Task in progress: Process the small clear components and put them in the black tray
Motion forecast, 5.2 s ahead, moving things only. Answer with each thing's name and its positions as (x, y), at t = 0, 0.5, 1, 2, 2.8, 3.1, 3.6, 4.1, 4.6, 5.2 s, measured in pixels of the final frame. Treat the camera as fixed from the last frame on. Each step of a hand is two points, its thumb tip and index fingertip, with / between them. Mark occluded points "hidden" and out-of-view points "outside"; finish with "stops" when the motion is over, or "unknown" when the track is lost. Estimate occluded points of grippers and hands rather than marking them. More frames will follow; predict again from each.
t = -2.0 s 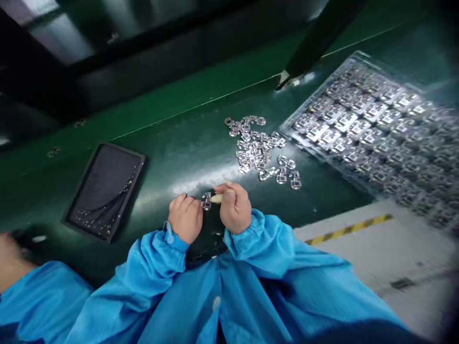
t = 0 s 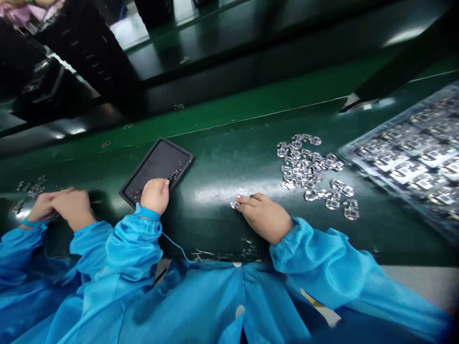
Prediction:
cream pointed stick tool: hidden hidden (263, 231) (252, 198) hidden hidden hidden hidden hidden (266, 210)
small shiny component: (235, 204) (242, 198) (240, 198) (243, 198) (235, 155) (232, 136) (164, 132) stops
small shiny component: hidden hidden hidden hidden hidden hidden (314, 177) (245, 215) stops
left hand: (167, 181)/(170, 184) (216, 209)/(218, 209) (230, 208)/(232, 209) (231, 202)/(232, 202) (226, 200)/(227, 199) (201, 152)/(196, 147) (163, 182)/(163, 182) (186, 186)/(188, 184) (230, 216)/(234, 206) (228, 218)/(230, 216)
right hand: (245, 208)/(234, 208) (221, 208)/(210, 206) (256, 198)/(251, 198) (261, 195)/(263, 187) (231, 183)/(227, 181) (280, 173)/(273, 164) (295, 176)/(289, 174) (236, 215)/(236, 216) (233, 211)/(228, 211) (253, 202)/(253, 193)

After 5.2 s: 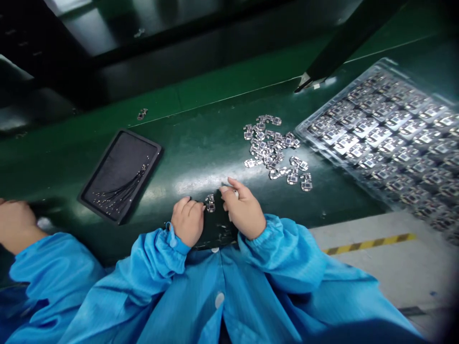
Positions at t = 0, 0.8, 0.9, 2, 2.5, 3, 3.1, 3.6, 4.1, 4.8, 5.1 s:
cream pointed stick tool: (236, 195) (219, 201) (218, 200) hidden hidden hidden hidden (233, 201) (226, 233) (225, 188) (223, 188)
small shiny component: (210, 203) (209, 200) (208, 200) (106, 104) stops
small shiny component: hidden hidden hidden (233, 169) (213, 190) stops
left hand: (201, 208)/(203, 206) (203, 208)/(203, 206) (203, 207)/(203, 206) (129, 187)/(127, 184) (136, 183)/(139, 182) (179, 198)/(181, 197) (179, 199)/(183, 197) (133, 179)/(131, 172) (205, 208)/(210, 204) (203, 195)/(204, 194) (203, 195)/(204, 193)
right hand: (223, 189)/(223, 180) (227, 196)/(227, 186) (227, 197)/(225, 186) (230, 180)/(223, 175) (213, 202)/(205, 199) (207, 190)/(200, 190) (206, 192)/(201, 197) (232, 167)/(227, 175) (214, 203)/(210, 209) (236, 179)/(233, 173) (231, 182)/(230, 174)

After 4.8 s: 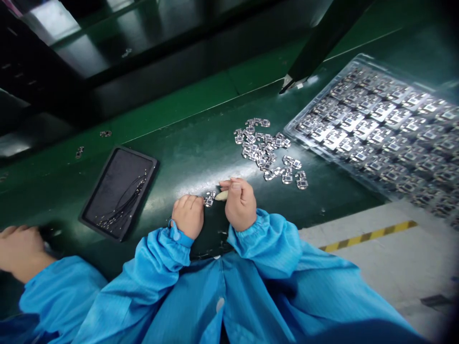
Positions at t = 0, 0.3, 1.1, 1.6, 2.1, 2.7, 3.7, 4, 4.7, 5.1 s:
cream pointed stick tool: (222, 196) (219, 196) hidden hidden hidden hidden (230, 211) (219, 197) (206, 201) (216, 196)
small shiny component: (209, 199) (209, 199) (174, 151) (136, 126) stops
small shiny component: hidden hidden hidden hidden (217, 184) (205, 194) (206, 201) stops
left hand: (202, 203)/(203, 202) (202, 203)/(203, 201) (172, 168)/(170, 164) (129, 199)/(129, 199) (133, 197)/(135, 198) (142, 199)/(146, 198) (196, 212)/(198, 211) stops
right hand: (232, 186)/(228, 180) (226, 189)/(225, 182) (232, 158)/(228, 154) (248, 156)/(247, 152) (221, 192)/(215, 185) (203, 193)/(204, 195) (216, 187)/(217, 192) (225, 181)/(222, 177) (210, 195)/(207, 190) (223, 189)/(223, 182)

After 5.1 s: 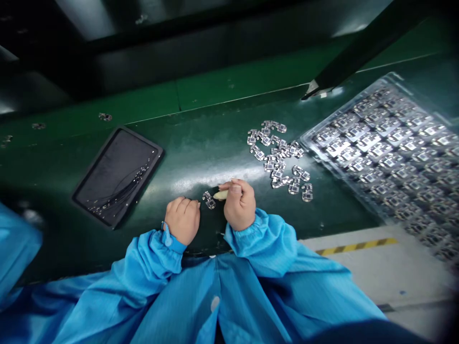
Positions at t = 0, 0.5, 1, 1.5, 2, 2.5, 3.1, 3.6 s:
cream pointed stick tool: (221, 195) (219, 196) (213, 198) (212, 198) (212, 198) (213, 199) (212, 199) hidden
small shiny component: (209, 200) (208, 200) (207, 199) (207, 199) (207, 200) (206, 202) (206, 202) (203, 190)
left hand: (197, 206)/(198, 204) (197, 206)/(198, 204) (197, 206)/(197, 204) (195, 205)/(194, 203) (200, 203)/(199, 204) (200, 204)/(200, 204) (200, 205)/(200, 203) (198, 190)/(195, 193)
right hand: (230, 189)/(230, 181) (226, 192)/(227, 183) (217, 192)/(211, 188) (202, 196)/(198, 195) (215, 192)/(212, 184) (220, 193)/(219, 183) (217, 192)/(214, 186) (221, 164)/(214, 163)

